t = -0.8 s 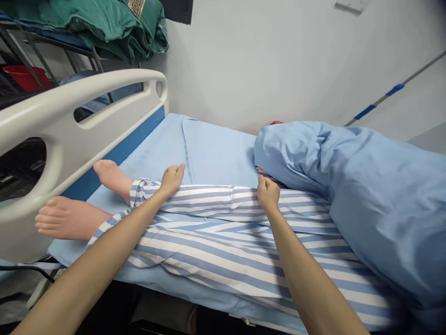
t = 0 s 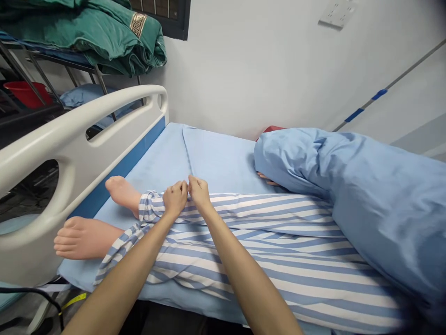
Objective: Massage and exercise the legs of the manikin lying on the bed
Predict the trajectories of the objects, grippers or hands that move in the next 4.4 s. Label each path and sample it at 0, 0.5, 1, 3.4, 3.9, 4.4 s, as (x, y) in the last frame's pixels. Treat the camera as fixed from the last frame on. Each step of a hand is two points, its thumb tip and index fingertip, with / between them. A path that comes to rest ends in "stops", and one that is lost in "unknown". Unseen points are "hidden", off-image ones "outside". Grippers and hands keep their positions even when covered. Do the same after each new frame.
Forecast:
left hand: (186, 180)/(185, 191) (217, 180)/(217, 191) (250, 185)/(248, 195) unknown
right hand: (192, 176)/(194, 190) (225, 179)/(224, 192) (258, 184)/(256, 197) (218, 251)/(217, 252) stops

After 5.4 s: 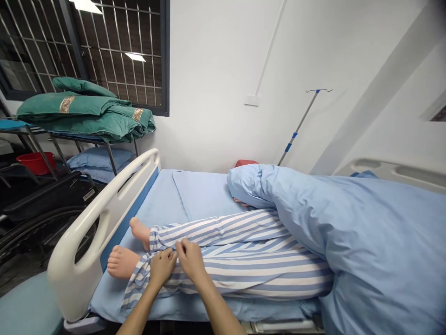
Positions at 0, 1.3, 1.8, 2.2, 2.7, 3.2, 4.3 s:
left hand: (172, 254)/(172, 257) (175, 244)/(176, 252) (174, 242)/(176, 248) (178, 245)/(181, 249) (186, 244)/(186, 252) (186, 248)/(188, 251) (198, 235)/(199, 244)
right hand: (180, 242)/(180, 254) (181, 241)/(173, 250) (182, 243)/(178, 251) (187, 241)/(180, 247) (195, 237)/(184, 247) (194, 228)/(186, 240) (205, 237)/(196, 246)

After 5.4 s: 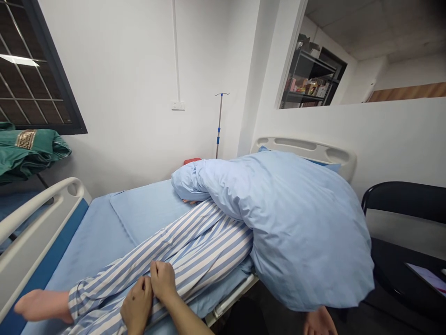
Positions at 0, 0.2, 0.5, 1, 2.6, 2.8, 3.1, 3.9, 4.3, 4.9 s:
left hand: (148, 282)/(148, 289) (148, 283)/(149, 289) (148, 266)/(150, 278) (157, 266)/(161, 273) (172, 261)/(176, 265) (171, 263)/(174, 266) (170, 261)/(174, 266) (178, 257)/(180, 263) (183, 255)/(186, 257) (184, 257)/(185, 257)

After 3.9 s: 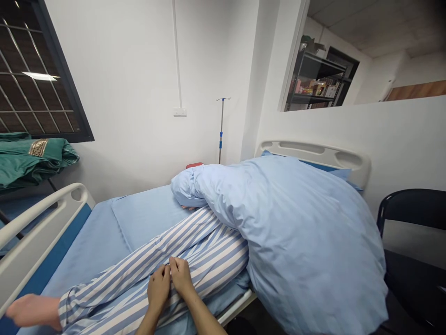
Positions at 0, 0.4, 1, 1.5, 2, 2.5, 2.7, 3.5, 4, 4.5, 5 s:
left hand: (168, 267)/(170, 273) (174, 265)/(177, 267) (175, 267)/(176, 267) (180, 266)/(180, 267) (181, 250)/(185, 260) (185, 261)/(188, 263) (187, 260)/(189, 265) (192, 252)/(195, 261) (196, 254)/(198, 256) stops
right hand: (172, 257)/(172, 272) (178, 250)/(181, 262) (176, 247)/(177, 262) (182, 252)/(181, 266) (187, 247)/(185, 260) (189, 247)/(188, 260) (189, 245)/(189, 259) (195, 245)/(194, 258) (199, 244)/(196, 256) (201, 236)/(204, 248) (203, 242)/(205, 251)

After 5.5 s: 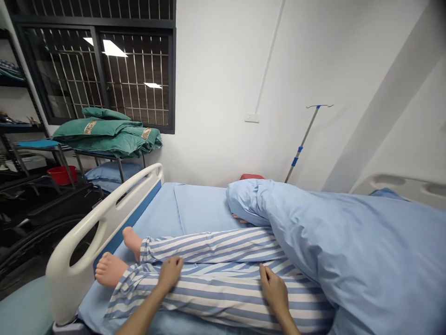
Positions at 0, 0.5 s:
left hand: (180, 260)/(182, 267) (160, 262)/(160, 265)

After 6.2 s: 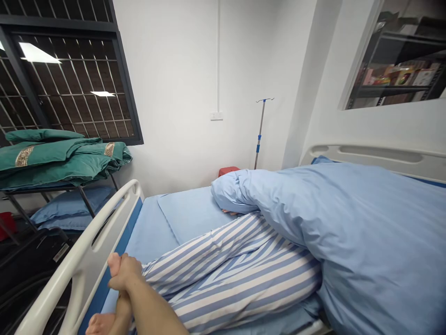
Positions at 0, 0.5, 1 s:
manikin leg in striped pajamas: (195, 255) (206, 224) (222, 181)

